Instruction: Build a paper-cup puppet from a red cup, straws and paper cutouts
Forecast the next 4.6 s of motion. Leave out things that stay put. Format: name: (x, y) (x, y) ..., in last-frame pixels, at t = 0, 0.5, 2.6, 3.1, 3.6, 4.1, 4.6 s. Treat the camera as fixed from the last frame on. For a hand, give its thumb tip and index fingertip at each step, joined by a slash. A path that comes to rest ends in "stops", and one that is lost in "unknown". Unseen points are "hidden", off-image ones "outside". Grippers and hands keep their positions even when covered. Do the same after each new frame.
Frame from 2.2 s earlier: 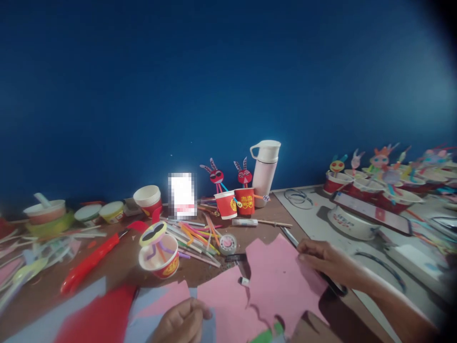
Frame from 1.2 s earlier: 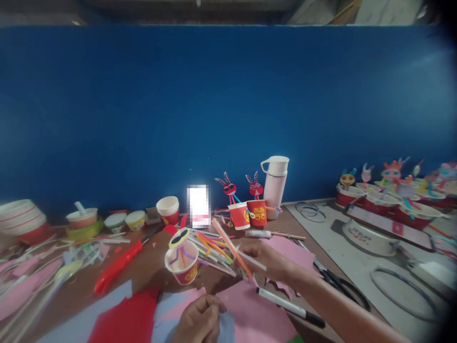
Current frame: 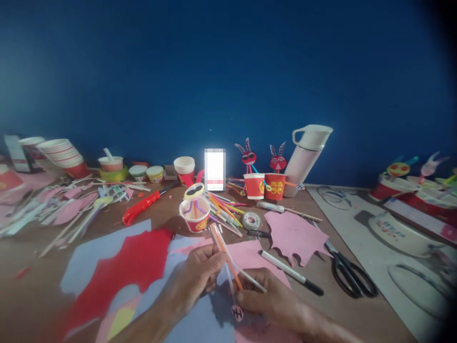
orange and pink straw puppet body: (228, 259) (243, 236) hidden (247, 276) (239, 285) (234, 288) (242, 300)
left hand: (229, 251)/(217, 267) (242, 276)/(231, 280) unknown
right hand: (234, 295)/(241, 304) (242, 265)/(252, 278) (255, 259)/(236, 245) (252, 249)/(252, 262) (246, 264)/(244, 272) (255, 244)/(256, 251) (247, 253)/(240, 257)

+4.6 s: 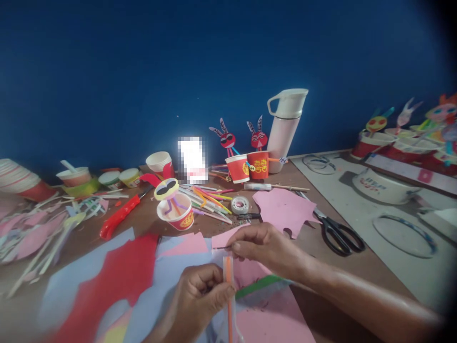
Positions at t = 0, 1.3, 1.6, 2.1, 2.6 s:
left hand: (236, 283)/(219, 302) (228, 271)/(215, 293) (232, 273)/(224, 283) (222, 261)/(215, 276) (225, 261)/(229, 273)
right hand: (230, 246)/(224, 252) (229, 257)/(225, 276) (223, 263)/(225, 266) (225, 263)/(224, 267) (230, 247)/(230, 247)

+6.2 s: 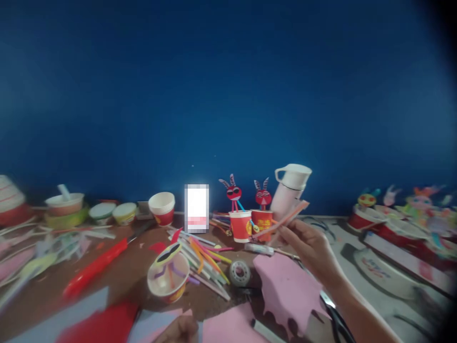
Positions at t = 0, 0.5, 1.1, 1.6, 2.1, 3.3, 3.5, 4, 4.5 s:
orange and pink straw puppet body: (279, 224) (270, 225) (268, 244) stops
right hand: (283, 227)/(282, 237) (271, 228)/(276, 241) (252, 301)/(247, 305) outside outside outside outside outside outside

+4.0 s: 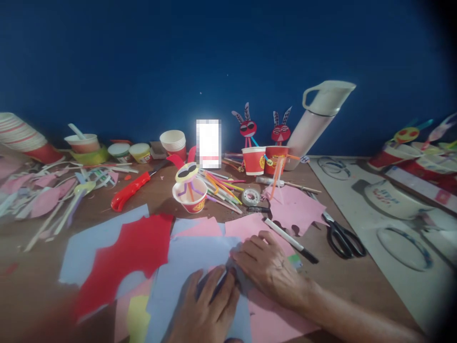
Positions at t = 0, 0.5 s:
left hand: (246, 335)/(237, 290) (254, 299)/(252, 300)
right hand: (240, 259)/(236, 259) (253, 250)/(246, 253)

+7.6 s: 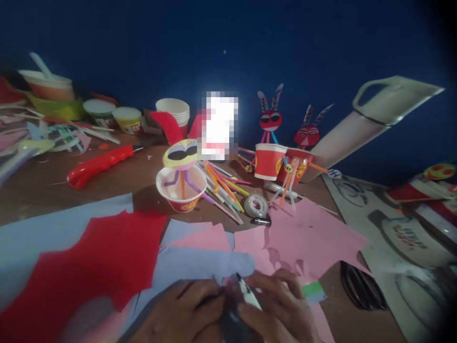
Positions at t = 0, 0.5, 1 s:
white marker with black end: (250, 298) (245, 285) (273, 342)
right hand: (256, 312)/(241, 306) (246, 286)/(239, 292) (242, 321)/(240, 299)

